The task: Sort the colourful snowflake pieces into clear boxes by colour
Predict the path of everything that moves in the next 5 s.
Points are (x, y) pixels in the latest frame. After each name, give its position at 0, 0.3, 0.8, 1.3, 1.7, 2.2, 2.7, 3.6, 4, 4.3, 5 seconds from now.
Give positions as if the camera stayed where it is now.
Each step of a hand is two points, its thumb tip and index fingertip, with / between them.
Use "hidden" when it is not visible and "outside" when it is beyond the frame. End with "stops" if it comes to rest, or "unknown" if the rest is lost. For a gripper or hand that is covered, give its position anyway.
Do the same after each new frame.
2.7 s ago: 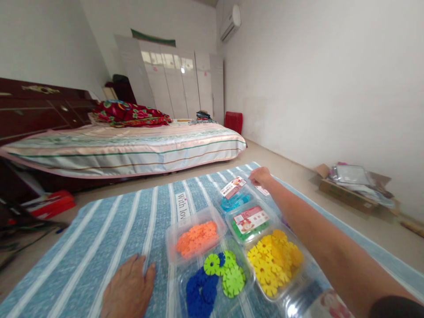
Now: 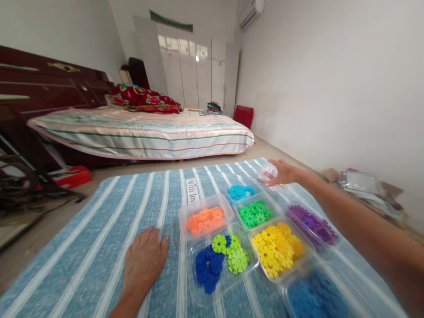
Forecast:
plain clear lid: (205, 215) (205, 215) (202, 218) (203, 201) (239, 173) (275, 180) stops
clear box for orange pieces: (206, 221) (206, 221) (206, 221) (206, 221) (206, 221) (206, 221) (206, 221) (212, 238) (217, 251) (225, 237) (178, 202)
right hand: (264, 187)/(266, 162) (226, 237)/(221, 218) (203, 236)/(194, 201) (206, 195)/(207, 192) (246, 165)/(247, 166) (281, 169)/(284, 169) (283, 209)/(285, 215) (245, 289)/(238, 272) (264, 286)/(257, 280) (266, 313)/outside outside

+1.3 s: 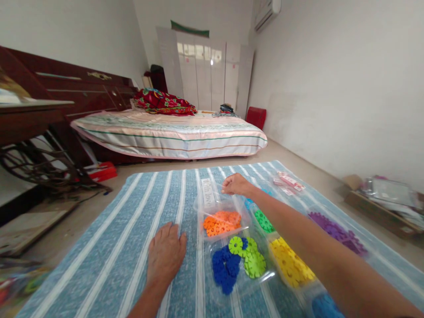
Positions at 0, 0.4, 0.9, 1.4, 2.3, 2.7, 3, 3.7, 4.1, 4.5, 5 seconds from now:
plain clear lid: (218, 200) (254, 174) (291, 183) stops
clear box for orange pieces: (221, 223) (221, 223) (221, 223) (221, 223) (230, 238) (238, 251) (247, 239) (195, 199) (207, 204) (209, 211) (209, 211)
clear box for blue pieces: (328, 306) (328, 306) (328, 306) (328, 306) (328, 306) (328, 306) (328, 306) (328, 306) (328, 306) outside (262, 223)
right hand: (221, 193)/(223, 191) (262, 166)/(262, 167) (298, 171)/(301, 171) (303, 213)/(305, 219) (267, 290)/(258, 272) (286, 290)/(277, 283) outside outside outside outside (296, 220)/(283, 207)

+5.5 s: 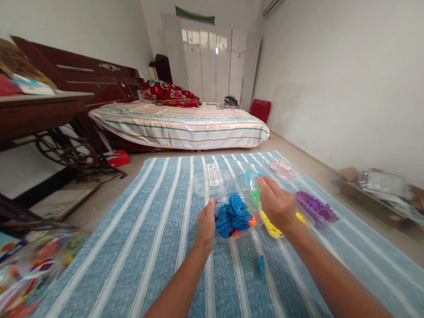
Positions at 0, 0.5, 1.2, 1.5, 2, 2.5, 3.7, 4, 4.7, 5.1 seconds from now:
clear box for navy and lime pieces: (235, 226) (237, 222) (235, 226) (230, 230) (241, 226) (237, 219) (254, 211) (280, 211) (155, 229) (155, 229)
clear box for blue pieces: (238, 201) (253, 189) (346, 274) stops
pile of colourful snowflake pieces: hidden hidden hidden hidden hidden (222, 239) (210, 267) (209, 265) (221, 263) (218, 255)
left hand: (211, 200)/(219, 201) (221, 203)/(221, 201) (221, 210)/(219, 203) (216, 215)/(214, 208) (217, 210)/(217, 208) (205, 208)/(216, 211) (218, 228)/(219, 218) (222, 233)/(224, 220) (224, 234)/(227, 223) (215, 222)/(213, 209)
right hand: (265, 190)/(255, 180) (287, 190)/(283, 177) (335, 253)/(330, 242) (256, 220)/(262, 210) (255, 214)/(261, 200) (243, 223)/(244, 198) (261, 221)/(268, 197) (305, 207)/(306, 195) (206, 196)/(212, 195) (300, 209)/(300, 209)

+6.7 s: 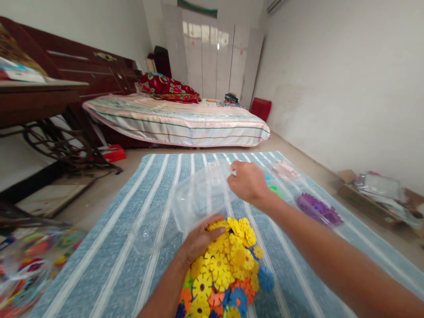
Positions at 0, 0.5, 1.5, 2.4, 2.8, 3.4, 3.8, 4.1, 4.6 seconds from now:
clear box for yellow pieces: (202, 194) (266, 213) (292, 236) stops
clear box for green pieces: (274, 191) (274, 191) (250, 195) (265, 199) stops
clear box for turquoise pieces: (267, 178) (267, 178) (267, 178) (255, 176) (253, 168) (231, 186) (255, 171) (257, 175) (257, 175)
clear box for purple pieces: (319, 210) (319, 210) (319, 210) (319, 210) (319, 210) (319, 210) (317, 209) (316, 208) (301, 190)
pile of colourful snowflake pieces: (222, 269) (228, 250) (227, 245) (230, 237) (228, 244) (229, 242) (229, 241) (230, 239) (228, 262)
left hand: (224, 227)/(225, 218) (223, 224)/(224, 218) (208, 210)/(214, 206) (218, 219)/(220, 211) (209, 211)/(214, 207) unknown
right hand: (234, 175)/(232, 174) (295, 202)/(285, 199) (261, 182)/(258, 182) (269, 173)/(272, 171) (268, 158)/(269, 158) (251, 189)/(250, 190) (270, 163)/(275, 167) (311, 185)/(318, 188) (314, 182)/(313, 189)

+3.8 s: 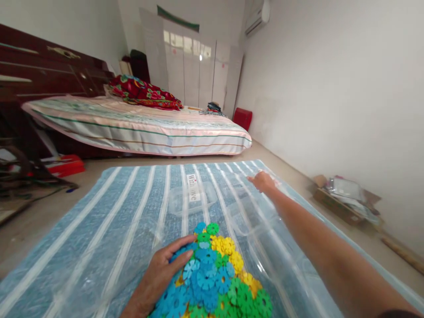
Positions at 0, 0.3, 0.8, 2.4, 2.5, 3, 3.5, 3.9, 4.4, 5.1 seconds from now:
clear box for purple pieces: (301, 222) (300, 220) (286, 206) hidden (304, 223) (314, 236) stops
pile of colourful snowflake pieces: (209, 277) (210, 274) (206, 310) outside outside outside outside outside outside outside
left hand: (194, 250)/(196, 238) (194, 250)/(195, 237) (192, 252)/(195, 240) (186, 270)/(186, 249) (182, 275)/(180, 253) (196, 287)/(184, 250) (195, 281)/(188, 244) (204, 279)/(203, 242) (205, 280)/(207, 237) outside
right hand: (253, 176)/(259, 179) (293, 197)/(300, 200) (296, 196)/(296, 202) unknown

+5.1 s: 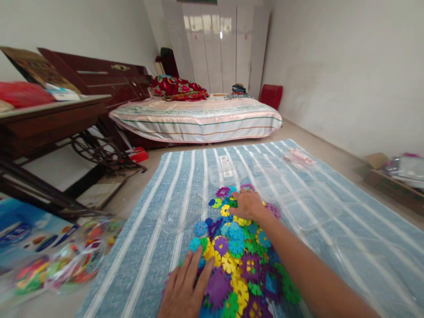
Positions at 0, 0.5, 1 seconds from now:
pile of colourful snowflake pieces: (235, 254) (240, 261) (238, 265)
left hand: (209, 316)/(212, 257) (230, 238)/(228, 207) (226, 238)/(220, 209)
right hand: (229, 209)/(233, 197) (235, 214)/(231, 219) (267, 227)/(265, 217)

